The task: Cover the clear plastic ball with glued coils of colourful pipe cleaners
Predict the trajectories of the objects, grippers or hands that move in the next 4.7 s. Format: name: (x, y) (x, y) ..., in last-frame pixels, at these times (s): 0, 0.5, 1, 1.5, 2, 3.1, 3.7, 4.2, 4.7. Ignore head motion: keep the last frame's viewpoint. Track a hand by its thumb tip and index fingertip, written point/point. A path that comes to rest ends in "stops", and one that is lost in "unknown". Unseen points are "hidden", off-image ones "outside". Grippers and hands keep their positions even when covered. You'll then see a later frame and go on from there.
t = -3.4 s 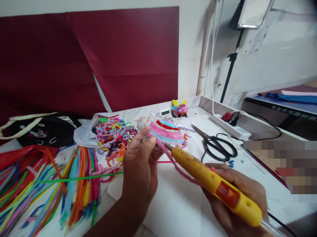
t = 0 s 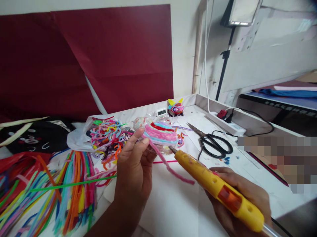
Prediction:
clear plastic ball covered with pipe cleaner coils: (160, 135) (157, 134) (151, 134) (153, 136) (155, 135) stops
yellow hot glue gun: hidden (224, 174) (191, 184) (190, 194) stops
pink pipe cleaner: (166, 164) (163, 161) (160, 154) (164, 155) (159, 145) (160, 145) (158, 143) stops
left hand: (149, 138)/(141, 130) (145, 136)/(138, 128) (141, 136)/(134, 126) (146, 137)/(138, 128) (150, 136)/(141, 128) (150, 137)/(142, 128) (147, 138)/(141, 128) (145, 137)/(139, 130) (163, 141)/(143, 126)

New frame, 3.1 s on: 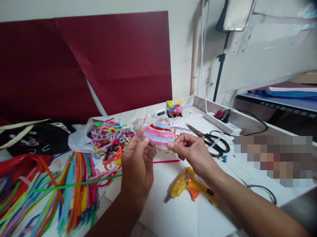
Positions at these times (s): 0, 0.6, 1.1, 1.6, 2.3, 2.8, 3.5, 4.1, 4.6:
pink pipe cleaner: (159, 144) (158, 142) (158, 142) (157, 141) (163, 141) (165, 141) (167, 145) stops
left hand: (150, 137)/(142, 129) (147, 137)/(141, 129) (146, 137)/(140, 130) (163, 140)/(143, 127) (158, 139)/(148, 132) (161, 139)/(151, 131) (162, 141)/(153, 132) (163, 140)/(156, 132) (163, 140)/(155, 134)
right hand: (165, 145)/(176, 148) (168, 145)/(176, 145) (168, 141)/(178, 136) (165, 138)/(178, 135) (170, 141)/(176, 139) (183, 139)/(181, 143) (190, 147)/(190, 156) (192, 186)/(191, 188) (203, 193)/(203, 193)

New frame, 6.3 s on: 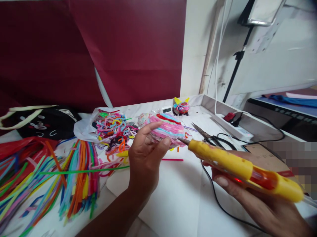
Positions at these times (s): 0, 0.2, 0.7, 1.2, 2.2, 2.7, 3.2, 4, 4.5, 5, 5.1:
clear plastic ball covered with pipe cleaner coils: (166, 129) (167, 130) (169, 131) (170, 131) (171, 131) (172, 132) (172, 133) (174, 133) stops
yellow hot glue gun: (238, 169) (237, 170) (236, 172) (235, 178) (236, 180) (235, 179) (238, 182) (237, 184) (238, 186) stops
pink pipe cleaner: (172, 142) (173, 142) (175, 144) (175, 145) stops
left hand: (171, 138)/(162, 124) (173, 140)/(164, 125) (175, 142)/(165, 126) (175, 142)/(164, 127) (175, 142)/(163, 127) (176, 141)/(165, 128) (176, 143)/(166, 128) (174, 142)/(164, 126) stops
right hand: (221, 184)/(215, 162) (217, 178)/(215, 160) (215, 178)/(214, 163) (219, 183)/(217, 168) (222, 183)/(219, 169) (223, 184)/(218, 168) (227, 184)/(217, 171) (223, 184)/(218, 170) (223, 183)/(217, 172) (221, 180)/(216, 171) (224, 180)/(216, 170)

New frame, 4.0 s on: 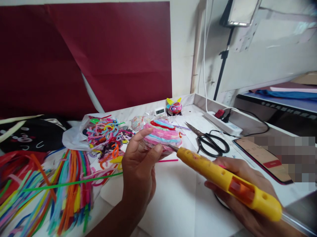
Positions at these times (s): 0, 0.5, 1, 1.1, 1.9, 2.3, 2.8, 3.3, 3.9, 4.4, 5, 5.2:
yellow hot glue gun: (225, 180) (226, 182) (226, 182) (227, 181) (226, 184) (227, 182) (229, 181) (212, 169) (190, 178) stops
left hand: (162, 145)/(152, 130) (161, 144)/(152, 129) (162, 143)/(152, 129) (161, 143)/(152, 129) (160, 143)/(151, 129) (159, 143)/(150, 129) (160, 143)/(150, 129) (157, 140)/(147, 128) (162, 143)/(151, 130) (166, 145)/(154, 132) stops
right hand: (213, 182)/(208, 168) (213, 181)/(208, 170) (211, 178)/(206, 169) (214, 177)/(207, 169) (210, 181)/(208, 171) (215, 177)/(209, 172) (216, 185)/(212, 171) (207, 181)/(218, 189) (196, 162)/(193, 152) (177, 153)/(180, 155) (175, 148)/(183, 160) (173, 148)/(181, 158)

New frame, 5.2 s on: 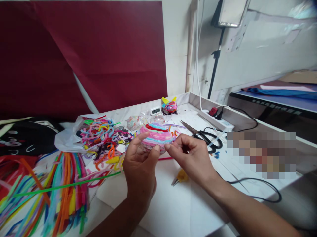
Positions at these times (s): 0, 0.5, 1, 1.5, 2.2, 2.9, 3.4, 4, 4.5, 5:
left hand: (160, 143)/(147, 133) (163, 144)/(148, 133) (160, 141)/(143, 132) (160, 142)/(142, 131) (158, 141)/(139, 129) (156, 139)/(143, 128) (158, 139)/(145, 127) (157, 134)/(145, 127) (161, 140)/(156, 134) (167, 141)/(155, 127)
right hand: (166, 145)/(175, 155) (164, 146)/(173, 153) (167, 147)/(169, 152) (165, 146)/(172, 152) (167, 146)/(179, 143) (168, 145)/(172, 130) stops

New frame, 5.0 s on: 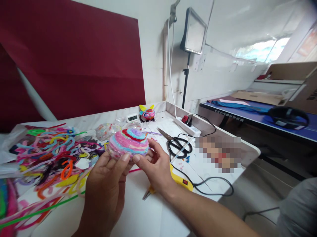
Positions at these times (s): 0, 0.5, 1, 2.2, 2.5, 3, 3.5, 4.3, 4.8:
clear plastic ball covered with pipe cleaner coils: (128, 145) (128, 145) (128, 146) (126, 144) (126, 144) (131, 142) (134, 144) (134, 154) (129, 149)
left hand: (132, 152)/(122, 138) (132, 152)/(123, 144) (130, 153)/(122, 142) (125, 152)/(121, 150) (123, 152)/(118, 156) (127, 151)/(124, 147) (131, 151)/(127, 140) (134, 154)/(138, 140) (121, 148)/(128, 136)
right hand: (130, 161)/(141, 141) (131, 160)/(141, 142) (134, 156)/(141, 143) (139, 154)/(145, 139) (133, 159)/(144, 139) (137, 155)/(149, 137) (140, 153)/(153, 134) (143, 146)/(146, 136) (177, 187)/(182, 186)

